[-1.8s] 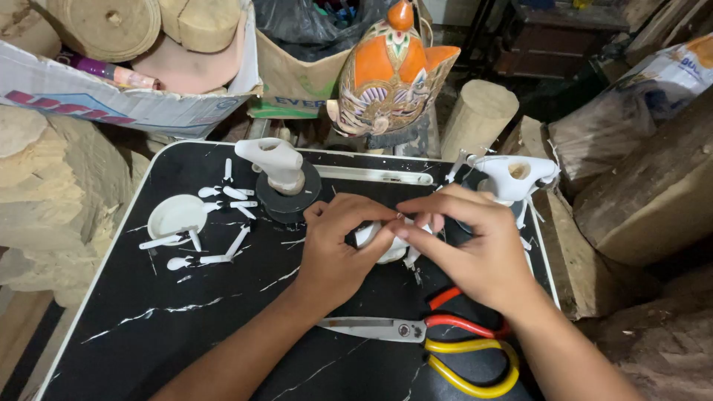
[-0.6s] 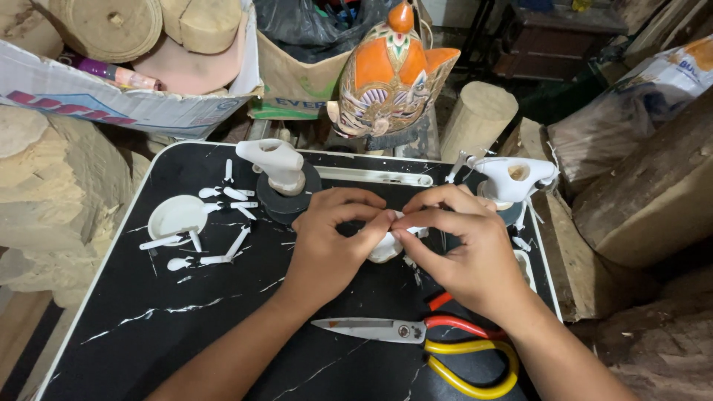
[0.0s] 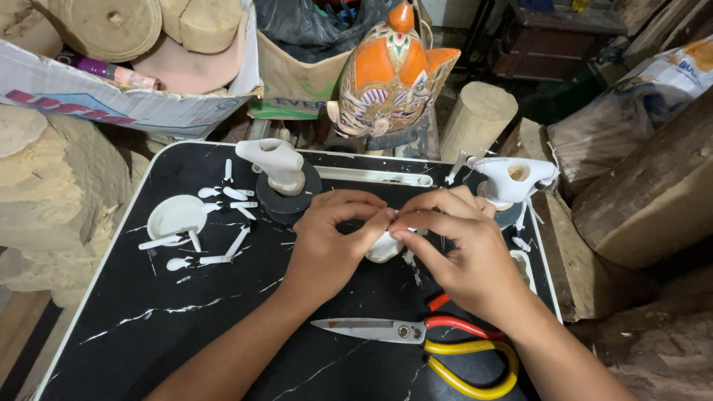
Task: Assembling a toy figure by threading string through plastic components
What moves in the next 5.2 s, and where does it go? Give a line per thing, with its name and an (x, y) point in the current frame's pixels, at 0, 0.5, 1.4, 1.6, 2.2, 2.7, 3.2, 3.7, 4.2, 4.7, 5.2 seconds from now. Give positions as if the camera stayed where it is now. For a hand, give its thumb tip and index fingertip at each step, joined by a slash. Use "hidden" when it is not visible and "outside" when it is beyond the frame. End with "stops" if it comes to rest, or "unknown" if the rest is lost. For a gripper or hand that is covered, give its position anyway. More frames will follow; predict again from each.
left hand: (394, 213)/(389, 214) (387, 220)/(386, 219) (392, 222)/(400, 217) (396, 223)/(401, 216) (401, 223)/(403, 213) (403, 226)/(402, 216) (402, 226)/(401, 224) (392, 217)/(399, 221) (389, 223)/(392, 221) (392, 221)/(397, 229) (395, 222)/(399, 228)
right hand: (398, 232)/(392, 227) (400, 227)/(398, 223) (401, 211)/(405, 200) (397, 209)/(399, 198) (408, 207)/(406, 196) (404, 216)/(401, 206) (406, 219)/(404, 208) (401, 232)/(399, 231) (402, 235)/(404, 229) (404, 227)/(403, 222) (399, 239)/(394, 233)

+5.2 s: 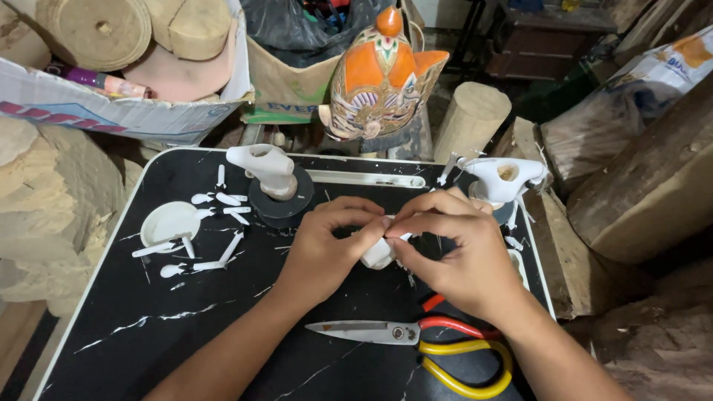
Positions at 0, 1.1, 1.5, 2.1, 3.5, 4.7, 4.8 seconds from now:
right hand: (390, 242)/(385, 235) (399, 228)/(398, 227) (398, 228)/(397, 227) (397, 229)/(399, 230) (397, 227)/(394, 224) (400, 228)/(401, 229) (399, 227)/(400, 231)

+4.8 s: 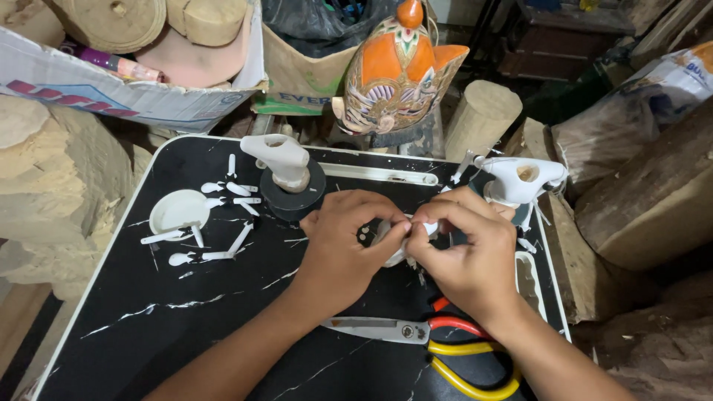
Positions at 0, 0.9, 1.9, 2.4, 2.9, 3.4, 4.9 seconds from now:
white puppet torso: (401, 237) (399, 236) (408, 232) (401, 233) (398, 233) (390, 236) (369, 218)
thin white string: hidden (416, 218) (448, 222) (391, 203) (384, 210) (378, 217) (411, 211)
white jointed puppet arm: (412, 263) (412, 263) (412, 263) (412, 263) (420, 251) stops
left hand: (405, 228)/(408, 228) (405, 228)/(408, 217) (405, 224)/(407, 223) (392, 213)/(396, 207) (387, 215)/(393, 215) (370, 215)/(379, 215) (382, 220)/(365, 195)
right hand: (415, 223)/(416, 227) (421, 212)/(416, 221) (470, 224)/(440, 191) (445, 238)/(425, 222) (433, 237)/(420, 221) (423, 226)/(416, 219) (429, 197)/(421, 193)

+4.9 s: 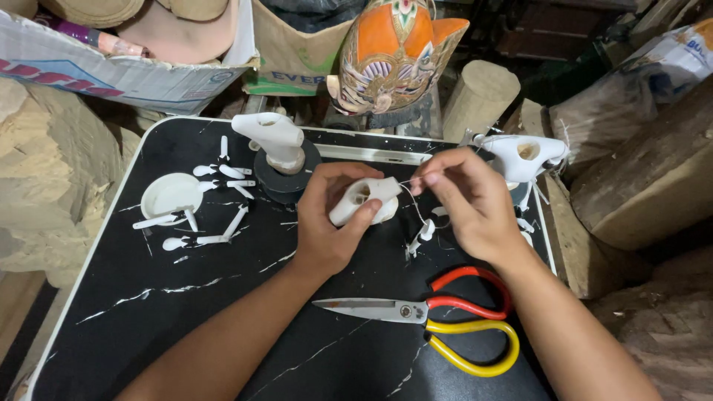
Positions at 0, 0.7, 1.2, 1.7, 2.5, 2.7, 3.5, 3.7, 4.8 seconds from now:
white puppet torso: (367, 199) (370, 207) (370, 209) (360, 207) (353, 203) (348, 205) (360, 220) (360, 220) (370, 205)
thin white string: (409, 192) (427, 199) (441, 203) (414, 203) (408, 197) (405, 196) (404, 207) (404, 203) hidden
white jointed puppet arm: (422, 234) (422, 234) (422, 234) (408, 226) (413, 218) (407, 214) (380, 183) (381, 182) (407, 229)
left hand: (380, 201)/(362, 175) (389, 213)/(364, 189) (385, 214)/(366, 194) (372, 210)/(353, 188) (360, 204)/(344, 182) (356, 204)/(338, 183) (384, 225)/(363, 203) (383, 223)/(363, 202) (384, 218)/(370, 200)
right hand: (428, 176)/(420, 173) (466, 165)/(462, 162) (492, 159)/(494, 159) (405, 221)/(400, 193) (420, 192)/(427, 214) (416, 193)/(421, 208) (410, 209)/(424, 222) (408, 201)/(425, 218) (388, 214)/(390, 191)

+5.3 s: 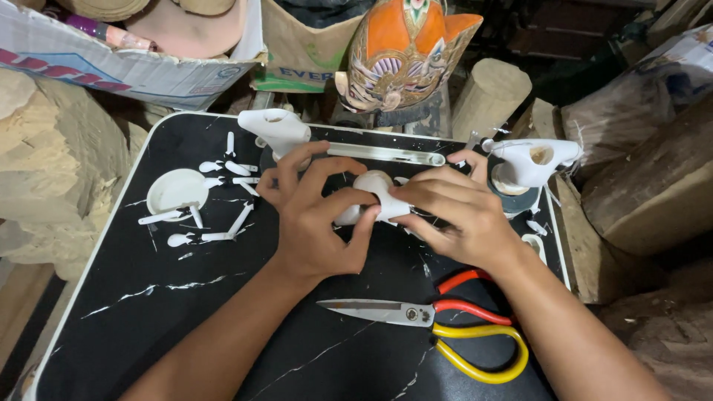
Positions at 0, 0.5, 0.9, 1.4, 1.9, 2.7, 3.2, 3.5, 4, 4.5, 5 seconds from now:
white puppet torso: (378, 202) (381, 202) (379, 200) (391, 208) (399, 206) (400, 208) (401, 206) (405, 206) (400, 206) stops
thin white string: hidden hidden hidden (364, 199) (377, 195) (380, 197) (377, 201) (391, 202) (383, 197) stops
left hand: (379, 201)/(372, 209) (372, 199)/(366, 209) (345, 191)/(355, 203) (344, 186)/(349, 199) (368, 191)/(363, 191) (344, 187)/(379, 184) (375, 198)/(374, 201) (386, 207)/(387, 203) (369, 188)/(371, 186) (382, 207)/(386, 191) (367, 190)/(370, 185)
right hand: (391, 214)/(392, 199) (389, 213)/(393, 197) (391, 209)/(395, 188) (407, 210)/(409, 184) (415, 212)/(418, 183) stops

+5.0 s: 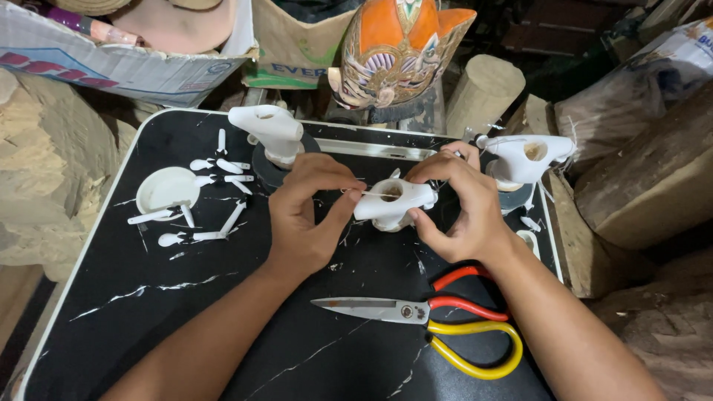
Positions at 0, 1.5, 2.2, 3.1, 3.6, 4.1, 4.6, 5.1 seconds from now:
white puppet torso: (393, 203) (386, 198) (369, 206) (365, 209) (380, 200) (399, 199) (393, 198) (393, 197)
thin white string: (374, 194) (356, 186) (352, 187) (348, 188) (308, 220) (314, 208) (314, 201) (317, 207)
white jointed puppet arm: (396, 175) (428, 206) (443, 195) (444, 190) (431, 202) (440, 199) (435, 197) (423, 209)
left hand: (361, 188)/(364, 183) (328, 180)/(309, 164) (326, 174)/(295, 162) (320, 188)/(308, 181) (311, 186)/(337, 180) (356, 183)/(321, 162) (374, 195)/(334, 165) (376, 194)/(346, 167)
right hand: (409, 210)/(415, 185) (403, 198)/(410, 171) (427, 185)/(424, 181) (429, 181)/(423, 176) (386, 231)/(396, 152) (385, 215)/(398, 163) (375, 216)/(392, 164) (384, 209)/(395, 161)

